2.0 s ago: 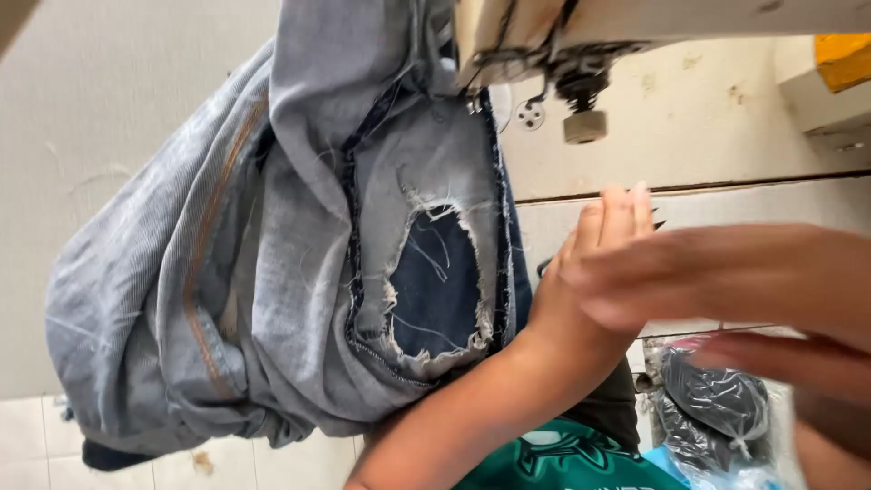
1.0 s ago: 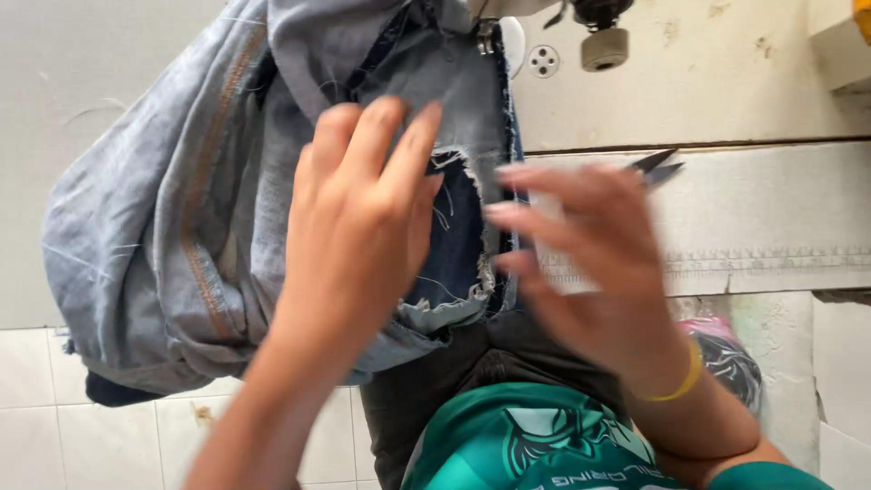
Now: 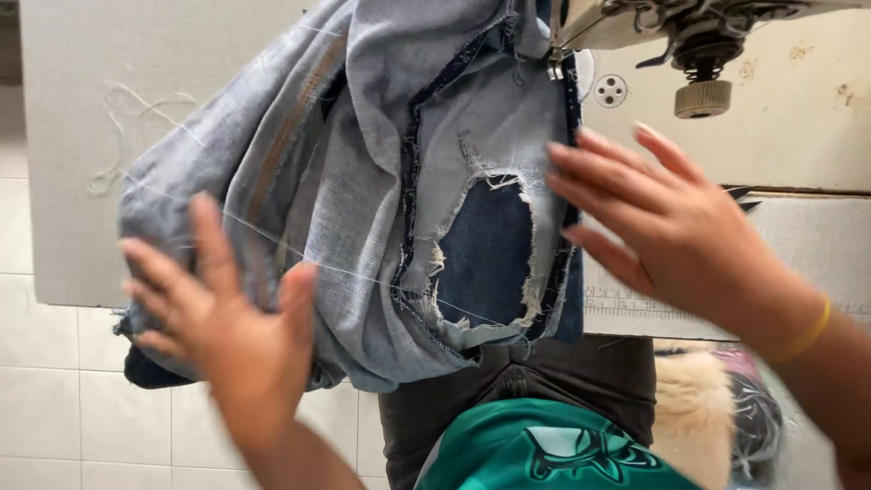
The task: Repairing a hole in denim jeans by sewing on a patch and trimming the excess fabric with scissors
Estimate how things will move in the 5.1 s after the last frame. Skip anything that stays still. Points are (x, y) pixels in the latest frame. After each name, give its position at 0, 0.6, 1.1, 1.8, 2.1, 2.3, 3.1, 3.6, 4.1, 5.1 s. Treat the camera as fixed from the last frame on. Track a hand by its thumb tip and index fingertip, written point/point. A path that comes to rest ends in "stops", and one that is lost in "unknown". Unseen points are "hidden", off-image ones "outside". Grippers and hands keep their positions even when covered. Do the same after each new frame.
light blue denim jeans: (361, 204) (347, 148) (344, 115) (339, 56) (339, 61) (381, 85) (313, 71) (313, 56) (314, 64) (350, 72)
dark blue denim patch: (486, 252) (479, 175) (486, 171) (498, 164) (505, 158) (474, 150) (488, 163) (512, 137) (516, 136) (492, 143)
left hand: (293, 270)/(174, 203) outside unknown
right hand: (569, 246)/(548, 189) (574, 221)/(610, 133) (633, 256)/(651, 197) (538, 137)/(545, 129) (556, 161)/(558, 118) (565, 164)/(575, 81) (585, 176)/(577, 110) (570, 184)/(611, 48) (572, 158)/(587, 57) (597, 233)/(590, 151)

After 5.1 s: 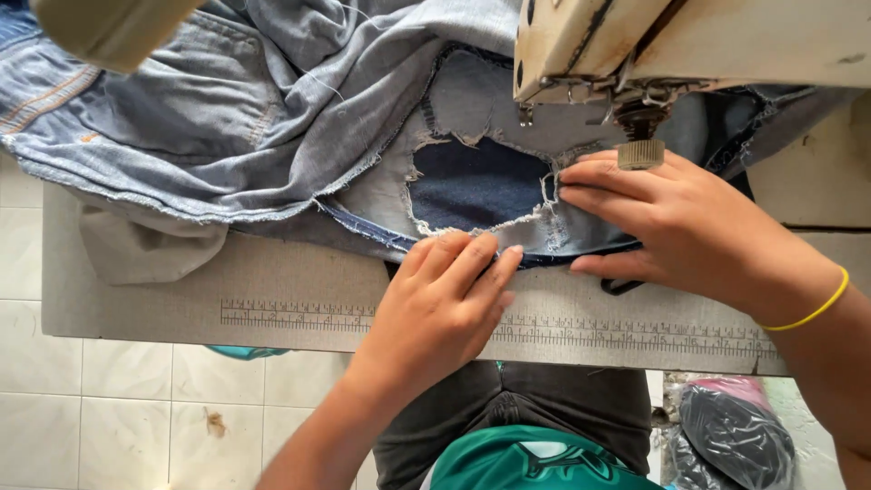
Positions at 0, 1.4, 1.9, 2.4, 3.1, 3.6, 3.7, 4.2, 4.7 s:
light blue denim jeans: (340, 129) (352, 146) (352, 148) (357, 146) (359, 144) (367, 136) (368, 132) (360, 137) (357, 133)
dark blue denim patch: (476, 185) (476, 185) (475, 184) (477, 182) (479, 175) (518, 195) (518, 193) (518, 189) (511, 191)
left hand: (500, 287)/(514, 251) (414, 277)/(423, 249) (435, 284)/(425, 255) (434, 263)/(442, 209) (488, 255)/(512, 209) (483, 186)/(513, 157) (481, 187)/(513, 164) (483, 193)/(506, 182) (467, 186)/(506, 161)
right hand: (576, 269)/(565, 194) (545, 332)/(508, 296) (524, 316)/(489, 270) (530, 322)/(494, 274) (585, 239)/(562, 201) (569, 210)/(549, 157) (568, 210)/(551, 161) (570, 207)/(551, 180) (572, 204)/(560, 176)

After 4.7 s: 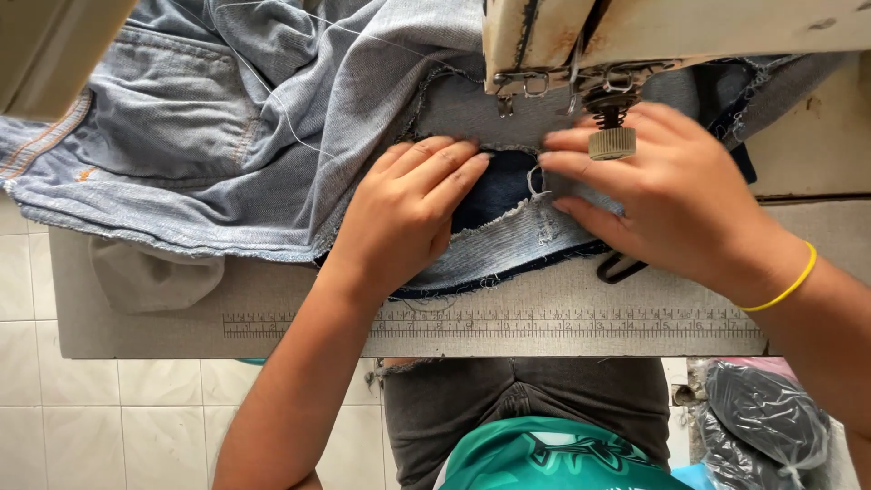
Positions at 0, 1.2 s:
left hand: (450, 187)/(487, 157) (511, 241)/(528, 166)
right hand: (560, 195)/(546, 168) (573, 222)/(567, 138)

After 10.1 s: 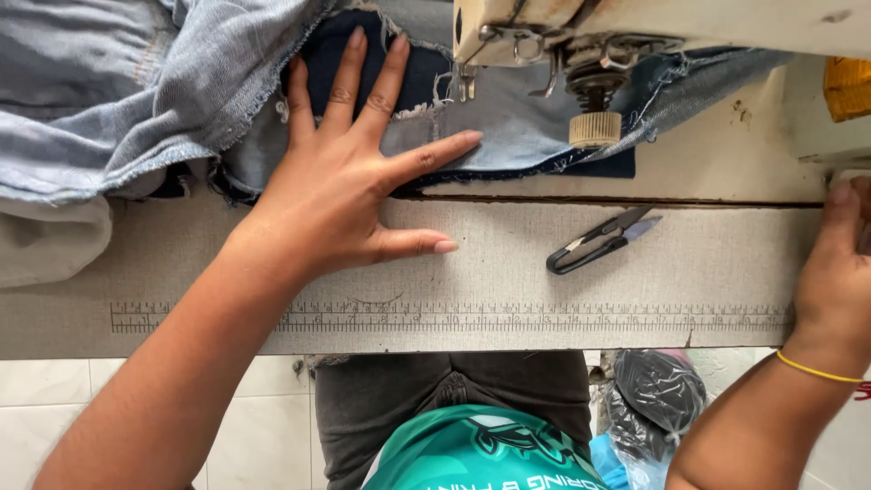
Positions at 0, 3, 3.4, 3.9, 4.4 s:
light blue denim jeans: (218, 82) (231, 86) (231, 78) stops
dark blue denim patch: (367, 75) (357, 98) (355, 103) (358, 96) (362, 105)
left hand: (452, 253)/(479, 137) (426, 287)/(450, 168) (412, 289)/(439, 178) (406, 288)/(435, 178) (400, 290)/(432, 180)
right hand: (842, 197)/(845, 190) (868, 197)/(867, 193) outside (845, 205)/(858, 195) outside

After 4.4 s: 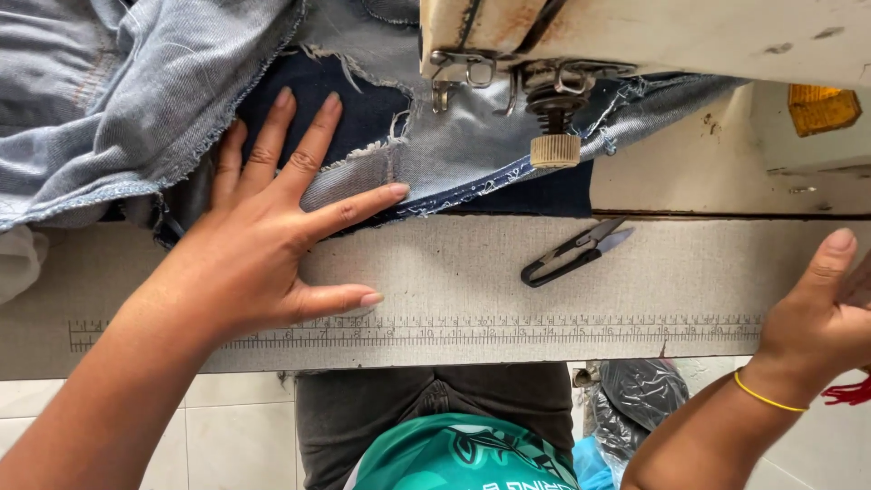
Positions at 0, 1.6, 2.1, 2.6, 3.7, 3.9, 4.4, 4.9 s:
light blue denim jeans: (191, 88) (157, 83) (166, 79) (163, 82) (191, 49) (189, 53) stops
dark blue denim patch: (327, 116) (312, 114) (313, 105) (312, 110) (322, 105) (324, 107) (324, 111) (322, 104)
sewing machine reverse lever: hidden (815, 195) (826, 193) hidden outside outside (840, 191) outside
left hand: (370, 304)/(400, 192) (347, 305)/(379, 201) (350, 306)/(380, 196) (344, 306)/(376, 200) (339, 300)/(373, 193) stops
right hand: (852, 236)/(859, 243) (813, 228)/(808, 255) (815, 223)/(824, 211) (851, 243)/(835, 251) (865, 230)/outside (862, 233)/outside (814, 225)/(826, 204) (855, 239)/outside

